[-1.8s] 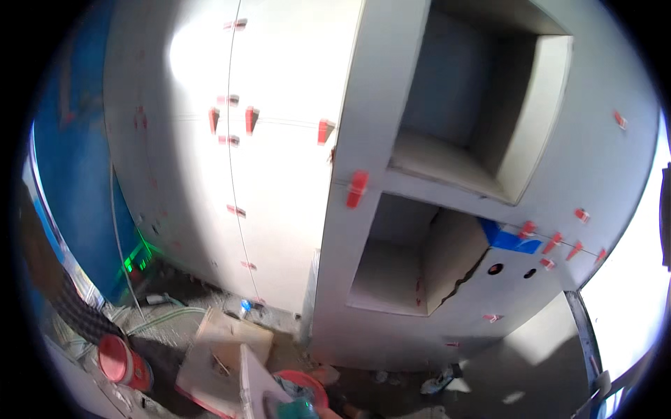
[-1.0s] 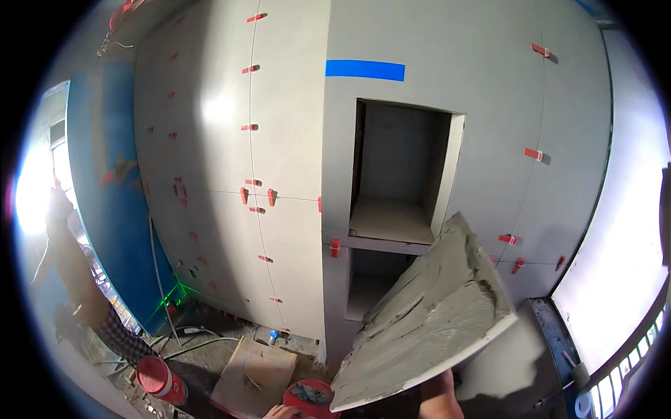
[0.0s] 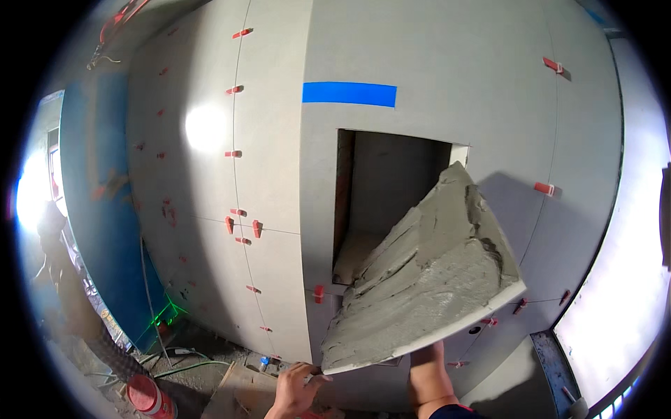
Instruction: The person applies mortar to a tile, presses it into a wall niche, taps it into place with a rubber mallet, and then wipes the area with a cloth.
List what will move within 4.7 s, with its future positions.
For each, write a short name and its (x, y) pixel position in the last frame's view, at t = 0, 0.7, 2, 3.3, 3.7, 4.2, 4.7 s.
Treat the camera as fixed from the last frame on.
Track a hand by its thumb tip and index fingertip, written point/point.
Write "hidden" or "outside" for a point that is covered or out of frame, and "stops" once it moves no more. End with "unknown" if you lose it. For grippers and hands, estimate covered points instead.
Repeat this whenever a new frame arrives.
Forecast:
grey rectangular tile: (430, 278) (381, 237) (373, 212) (341, 200) (340, 200) (330, 199) (334, 199)
teal suction-cup tile vibrator: hidden (415, 245) (396, 208) (364, 189) (363, 190) (355, 190) (357, 191)
left hand: (325, 379)/(316, 373) (312, 346)/(308, 339) (337, 291)/(296, 276) (329, 281)/(289, 264) (329, 282)/(289, 266) (327, 261)/(279, 236) (333, 180)/(286, 153)
right hand: (421, 307)/(424, 295) (391, 254)/(392, 242) (384, 208)/(382, 207) (361, 195)/(360, 197) (359, 196)/(360, 199) stops

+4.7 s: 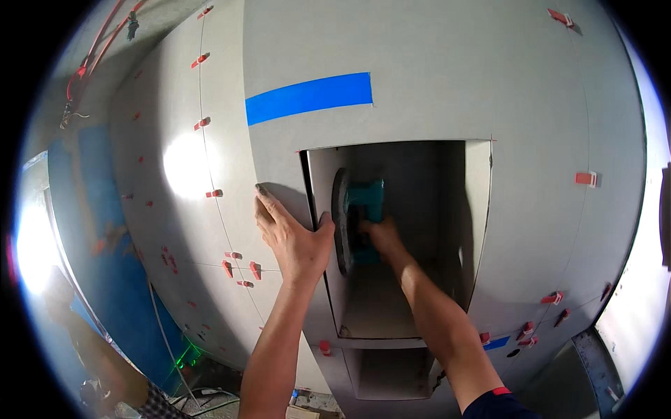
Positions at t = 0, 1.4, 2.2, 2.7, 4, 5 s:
left hand: (321, 216)/(256, 193) (324, 238)/(254, 205) (315, 241)/(252, 207) (324, 243)/(263, 208) (317, 246)/(254, 212) (321, 241)/(256, 208)
right hand: (359, 224)/(359, 227) (353, 225)/(353, 219) (354, 221)/(351, 222) (391, 197)/(381, 203) (378, 185)/(356, 202) (357, 218)/(368, 209)

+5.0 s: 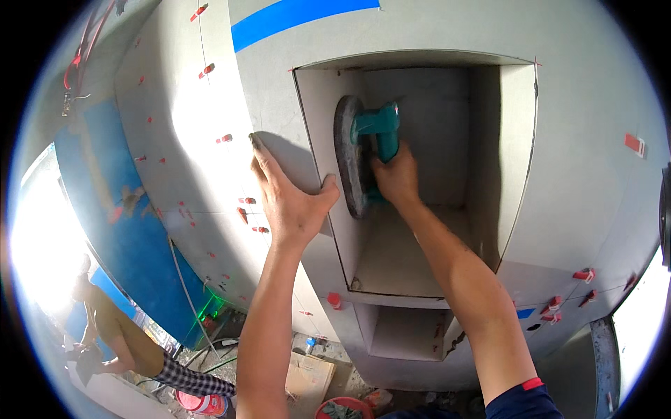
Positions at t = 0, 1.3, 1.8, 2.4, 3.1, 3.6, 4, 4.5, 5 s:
teal suction-cup tile vibrator: (367, 152) (609, 380) (601, 347) stops
white rubber mallet: hidden hidden hidden hidden (503, 374) (410, 199) (393, 198) (399, 173) (399, 158)
right hand: (375, 156)/(388, 147) (606, 374)/(609, 372) (599, 341)/(599, 343) unknown

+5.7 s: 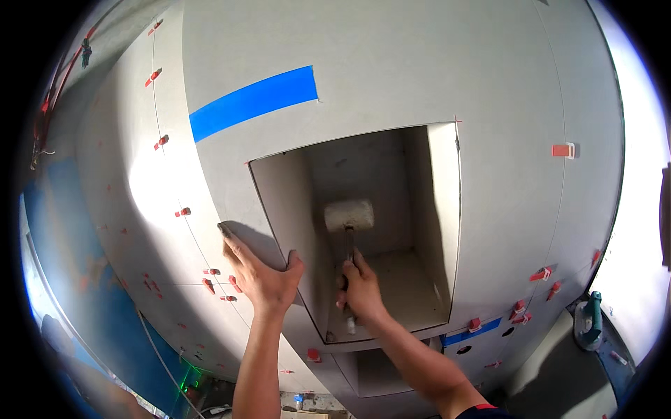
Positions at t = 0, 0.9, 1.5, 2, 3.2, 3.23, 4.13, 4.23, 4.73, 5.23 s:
white rubber mallet: (349, 225) (345, 230) (354, 240) (343, 264) (342, 241) (346, 240) (343, 227) (350, 222) (337, 224) (354, 229)
right hand: (346, 265)/(342, 256) (347, 272)/(343, 266) (352, 286)/(356, 268) (346, 306)/(345, 311) (341, 281)/(337, 272) (342, 280)/(339, 270) (337, 253)/(334, 254) (338, 253)/(335, 253) (334, 254)/(332, 255) (357, 262)/(357, 251)

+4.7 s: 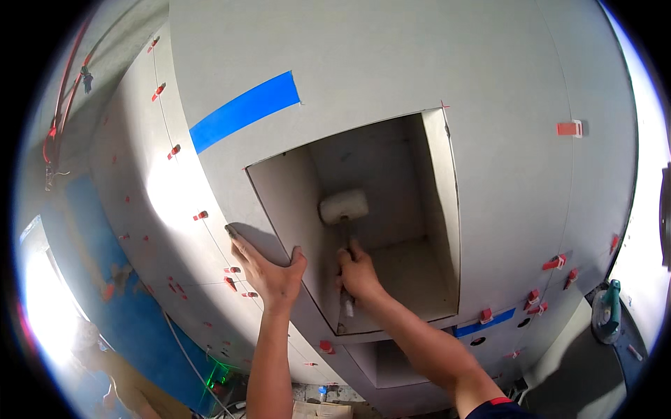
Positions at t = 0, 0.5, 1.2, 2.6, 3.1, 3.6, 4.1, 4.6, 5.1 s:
white rubber mallet: (344, 217) (362, 220) (376, 249) (371, 250) (369, 250) (360, 254) (360, 256) (359, 260) (369, 291)
right hand: (344, 246)/(342, 247) (366, 253)/(367, 243) (368, 279)/(366, 273) (367, 278)/(364, 276) (369, 277)/(375, 265) (367, 288)/(362, 277) (369, 291)/(364, 285) (371, 301)/(374, 283) (414, 320)/(403, 297)

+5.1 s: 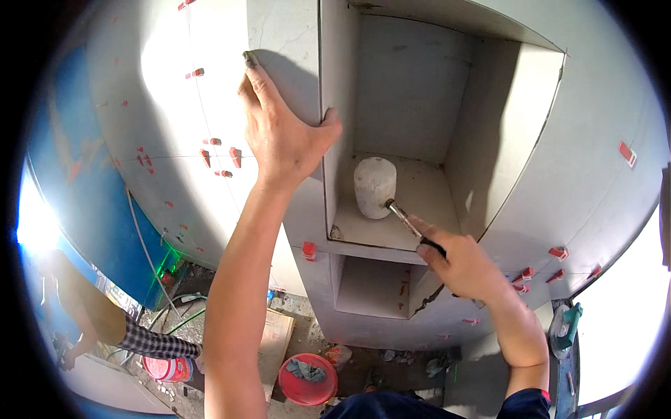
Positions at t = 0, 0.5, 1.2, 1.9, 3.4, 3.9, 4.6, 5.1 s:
white rubber mallet: (384, 199) (379, 203) (377, 207) (373, 213) (427, 86) (467, 67) (471, 69) (431, 43)
left hand: (325, 113)/(247, 66) (325, 115)/(245, 66) (325, 115)/(245, 65) (323, 119)/(244, 72) (315, 124)/(241, 79) (312, 125)/(239, 78) (320, 125)/(244, 74) (321, 125)/(243, 76)
right hand: (427, 250)/(419, 219) (422, 246)/(413, 221) (422, 248)/(413, 226) (422, 260)/(414, 240) (445, 147)/(432, 127) (465, 116)/(458, 99) (458, 119)/(452, 102) (439, 120)/(433, 95)

